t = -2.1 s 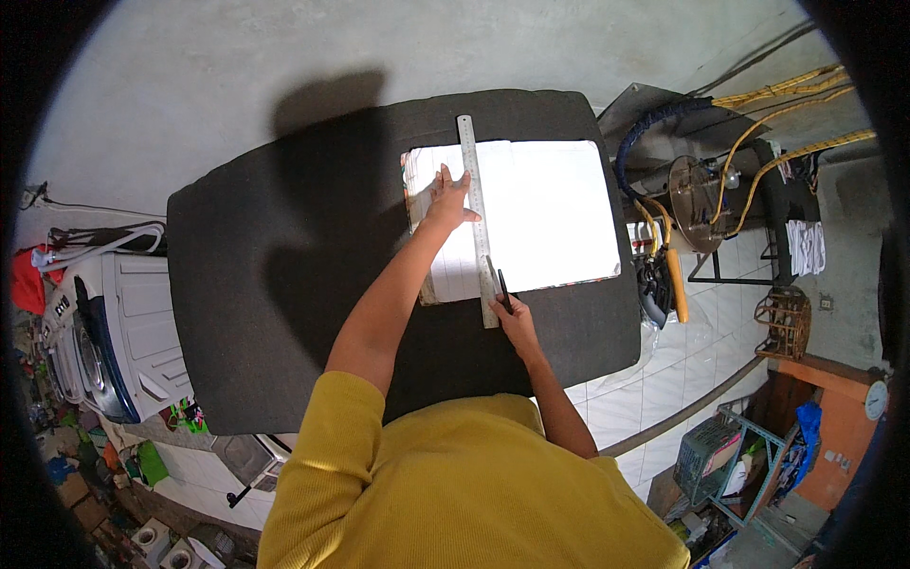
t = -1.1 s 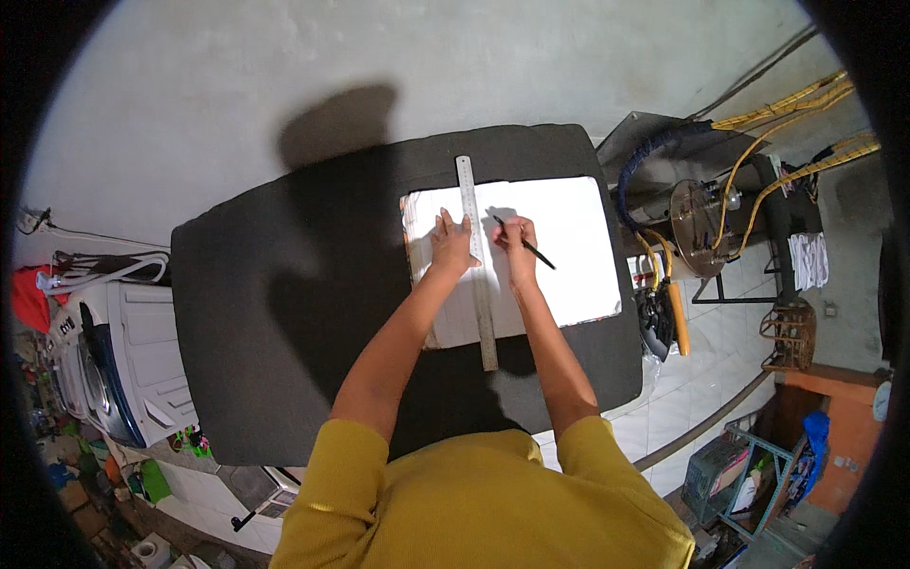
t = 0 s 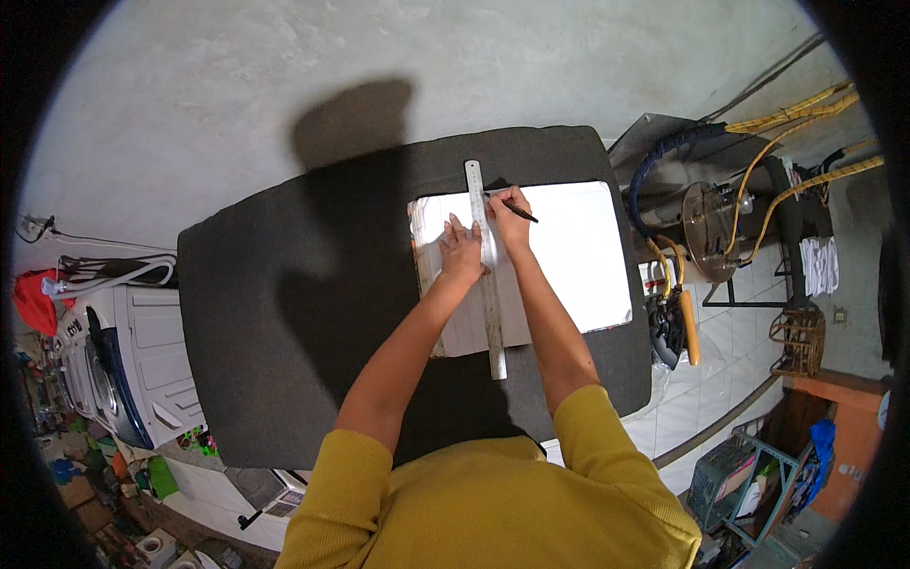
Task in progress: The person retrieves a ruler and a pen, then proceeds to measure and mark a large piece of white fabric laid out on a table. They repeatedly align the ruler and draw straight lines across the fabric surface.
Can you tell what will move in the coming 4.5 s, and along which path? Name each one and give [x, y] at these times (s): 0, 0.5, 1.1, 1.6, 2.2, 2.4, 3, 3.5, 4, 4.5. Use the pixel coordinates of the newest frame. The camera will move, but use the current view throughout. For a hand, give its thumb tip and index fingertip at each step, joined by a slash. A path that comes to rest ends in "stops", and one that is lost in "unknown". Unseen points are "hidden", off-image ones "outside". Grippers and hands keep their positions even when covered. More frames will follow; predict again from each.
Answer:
black pen: [513, 209] [521, 298] [522, 341] [530, 343] [528, 345] [528, 345] [526, 346] [542, 345] [532, 233] [525, 214]
left hand: [484, 273]/[474, 222] [485, 272]/[474, 221] [478, 260]/[468, 215] [501, 270]/[495, 219] [500, 272]/[492, 219] stops
right hand: [493, 198]/[497, 201] [502, 287]/[508, 287] [511, 349]/[516, 355] [520, 352]/[522, 351] [519, 353]/[520, 354] [518, 354]/[519, 354] [518, 353]/[517, 354] [536, 344]/[535, 344] [523, 215]/[522, 212] [510, 202]/[512, 205]

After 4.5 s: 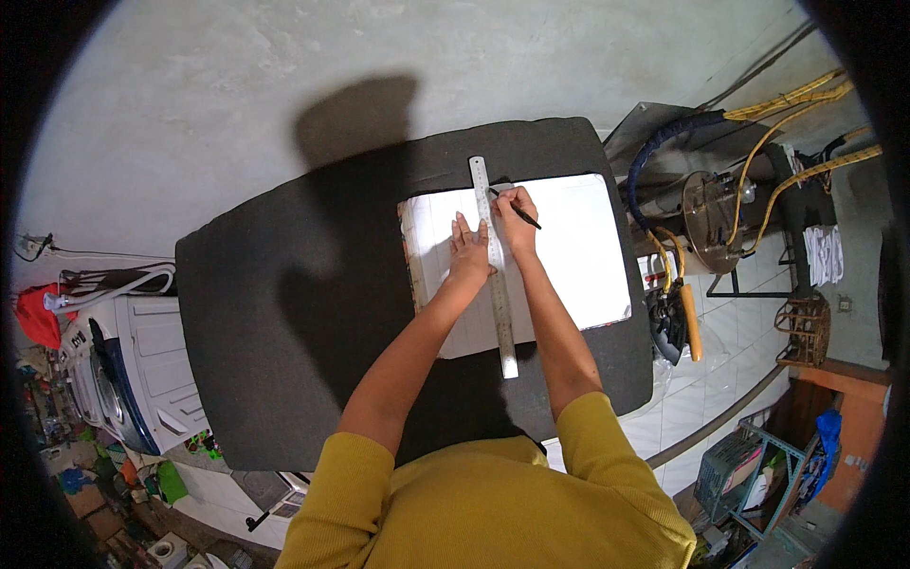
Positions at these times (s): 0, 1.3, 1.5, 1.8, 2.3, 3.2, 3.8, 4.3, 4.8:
black pen: [516, 209] [516, 206] [513, 203] [519, 248] [534, 360] [539, 345] [539, 346] [537, 345] [571, 296]
right hand: [501, 197]/[503, 201] [500, 195]/[504, 196] [498, 192]/[503, 194] [503, 239]/[511, 240] [523, 353]/[529, 354] [529, 352]/[530, 351] [525, 353]/[527, 351] [526, 352]/[527, 354] [569, 276]/[548, 279]

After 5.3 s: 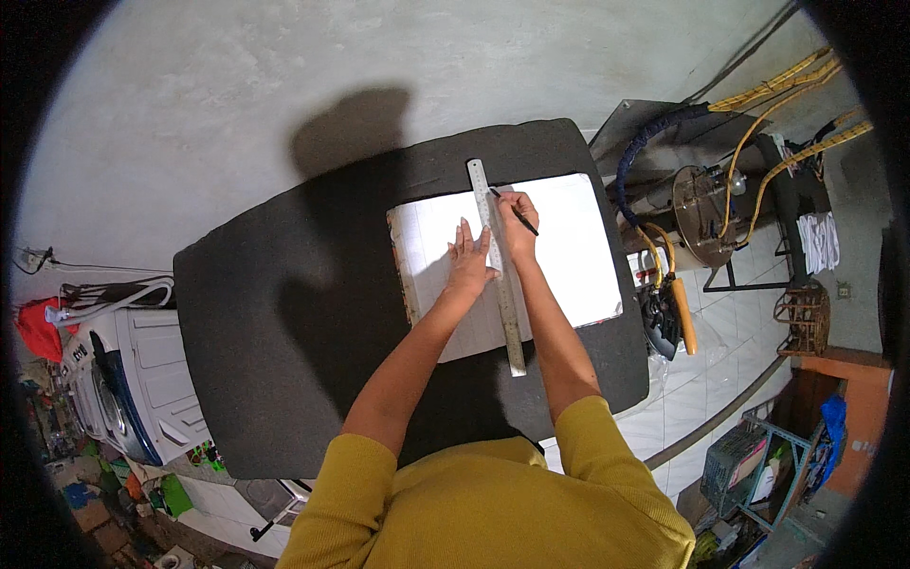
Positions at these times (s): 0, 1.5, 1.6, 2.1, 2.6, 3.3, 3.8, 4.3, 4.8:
long steel ruler: [498, 266] [496, 266] [497, 266] [499, 266] [521, 264] stops
black pen: [516, 213] [539, 342] [540, 345] [516, 344] [554, 337] [550, 336] [580, 271] [540, 208] [540, 206]
left hand: [496, 277]/[486, 229] [495, 273]/[485, 225] [494, 273]/[484, 224] [497, 271]/[489, 223] [522, 264]/[517, 223] [519, 272]/[515, 234] stops
right hand: [503, 201]/[501, 200] [527, 332]/[528, 334] [528, 335]/[529, 338] [521, 352]/[526, 352] [544, 343]/[547, 341] [540, 347]/[542, 350] [590, 252]/[562, 262] [527, 194]/[524, 194] [523, 195]/[522, 195]

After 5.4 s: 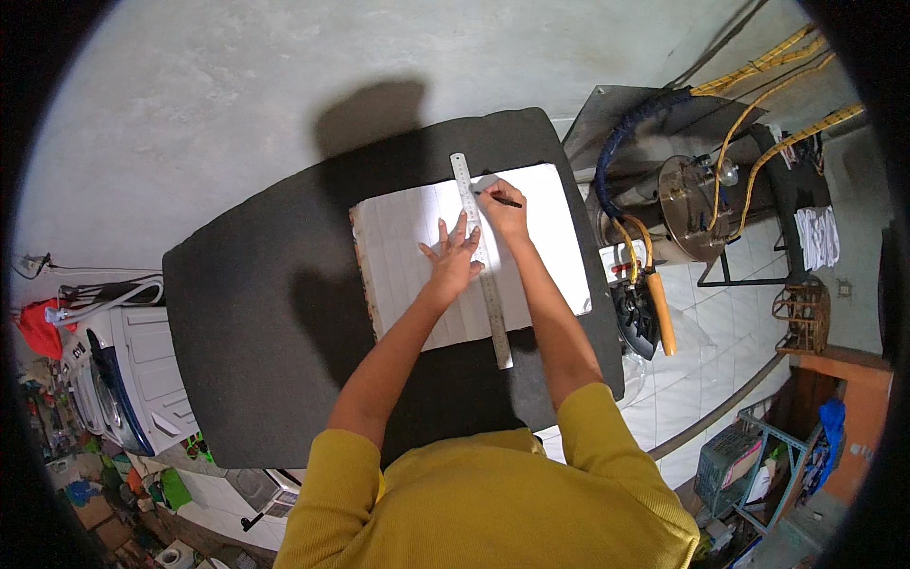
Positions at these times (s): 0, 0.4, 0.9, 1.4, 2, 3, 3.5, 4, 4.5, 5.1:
long steel ruler: [483, 260] [483, 261] [482, 260] [504, 258] stops
black pen: [500, 199] [526, 308] [509, 339] [540, 337] [535, 337] [536, 339] [557, 268] [519, 199] [514, 197] [529, 288]
left hand: [479, 273]/[479, 234] [480, 270]/[478, 232] [479, 266]/[477, 229] [505, 265]/[498, 226] [500, 268]/[494, 228] [499, 268]/[496, 229] stops
right hand: [483, 197]/[487, 197] [509, 302]/[514, 304] [509, 347]/[518, 344] [526, 344]/[532, 343] [522, 347]/[528, 346] [523, 347]/[527, 347] [566, 246]/[538, 256] [504, 184]/[502, 185] [499, 186]/[499, 187] [516, 283]/[522, 281]

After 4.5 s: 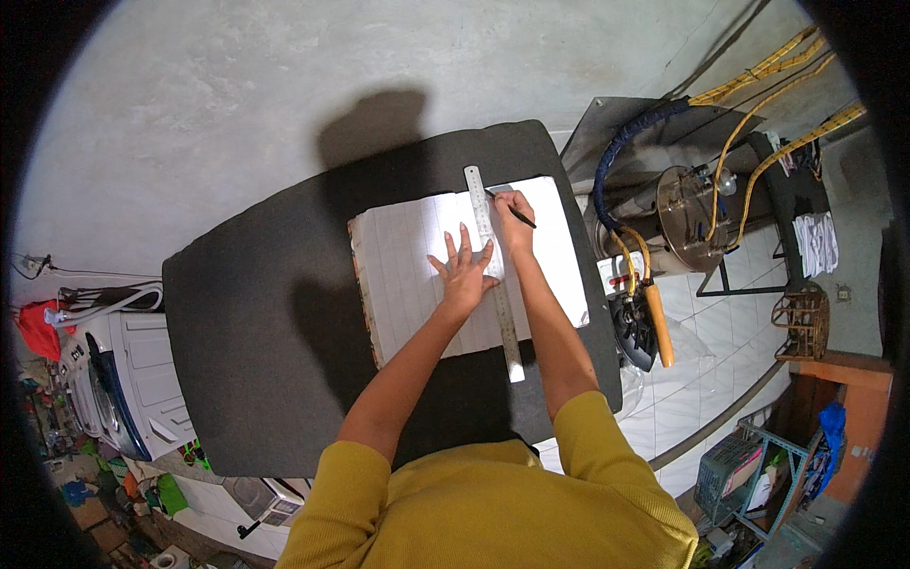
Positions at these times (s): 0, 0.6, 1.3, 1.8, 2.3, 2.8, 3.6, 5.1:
black pen: [513, 211] [527, 301] [524, 340] [549, 346] [549, 345] [550, 345] [569, 268] [551, 312]
right hand: [499, 199]/[499, 201] [514, 296]/[521, 295] [522, 350]/[533, 352] [535, 352]/[539, 355] [535, 351]/[539, 354] [535, 351]/[539, 354] [574, 250]/[548, 254] [536, 307]/[539, 307]

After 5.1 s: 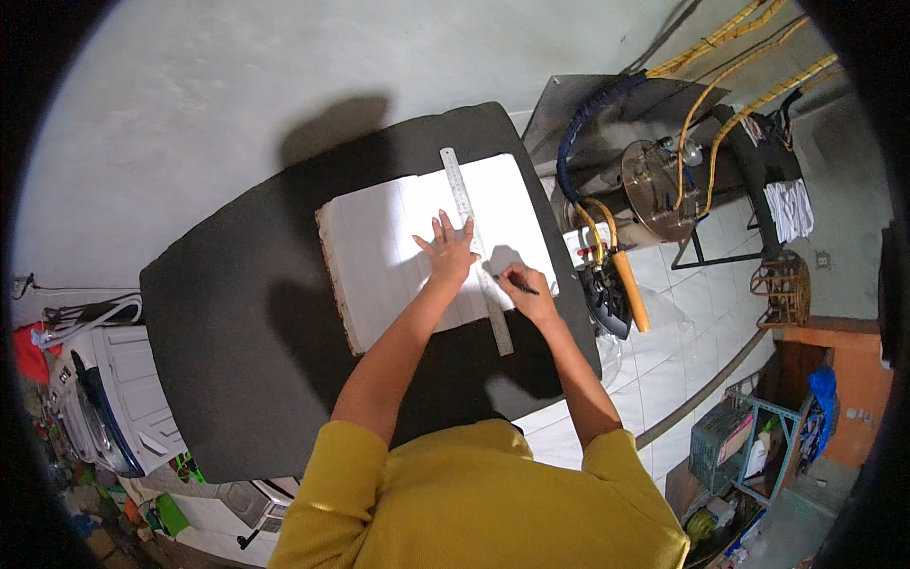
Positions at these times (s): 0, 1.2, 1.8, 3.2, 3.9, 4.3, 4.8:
black pen: [519, 284] [542, 316] [540, 317] [560, 293] [506, 182] [500, 178] [529, 263]
left hand: [478, 259]/[471, 221] [496, 256]/[489, 216] unknown
right hand: [503, 280]/[507, 280] [523, 321]/[528, 324] [520, 322]/[525, 324] [565, 269]/[540, 277] [492, 170]/[488, 168] [487, 171]/[486, 170] [513, 258]/[516, 257]

